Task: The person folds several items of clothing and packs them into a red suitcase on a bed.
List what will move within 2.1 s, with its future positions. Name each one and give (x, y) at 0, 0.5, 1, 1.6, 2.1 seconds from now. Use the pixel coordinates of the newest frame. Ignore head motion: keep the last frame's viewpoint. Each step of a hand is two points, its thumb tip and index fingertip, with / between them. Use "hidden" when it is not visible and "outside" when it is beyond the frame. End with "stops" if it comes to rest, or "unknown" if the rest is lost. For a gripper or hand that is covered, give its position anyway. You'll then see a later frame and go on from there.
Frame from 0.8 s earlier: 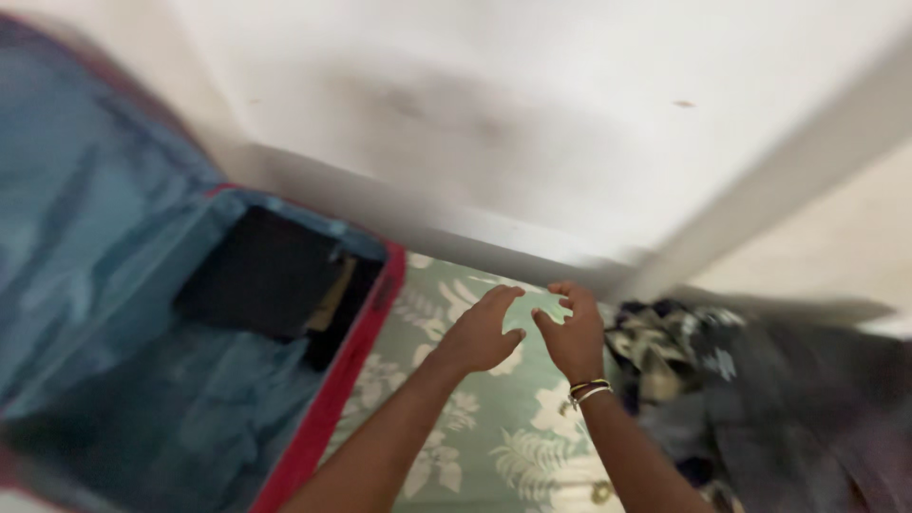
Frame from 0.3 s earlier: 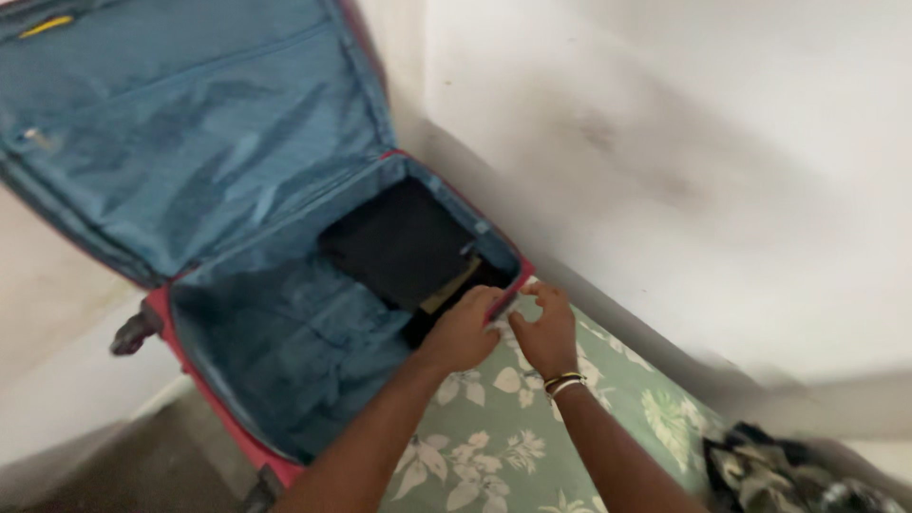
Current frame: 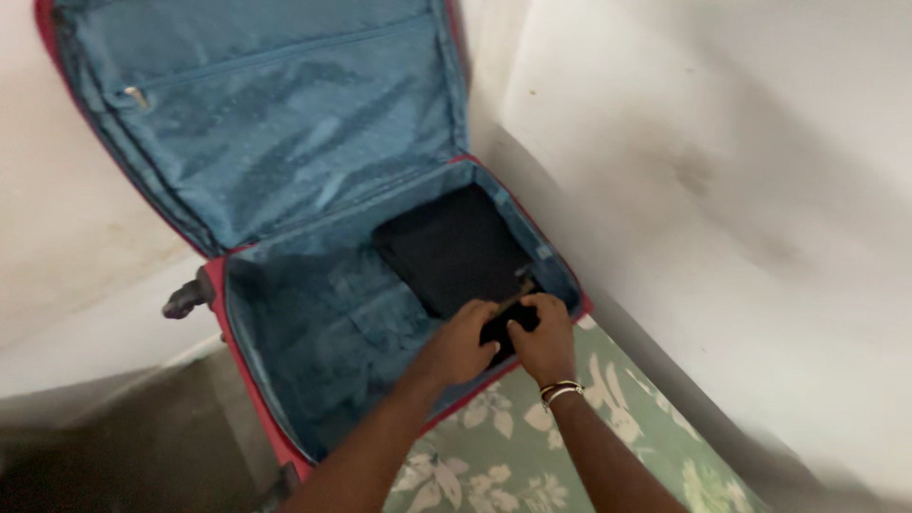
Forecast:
left hand: (494, 346)/(495, 306) (454, 309)/(444, 281) (463, 295)/(438, 280) (450, 284)/(434, 288) (469, 253)/(439, 244)
right hand: (513, 323)/(526, 301) (482, 295)/(494, 275) (501, 274)/(516, 250) (511, 274)/(532, 267) (524, 281)/(533, 270)

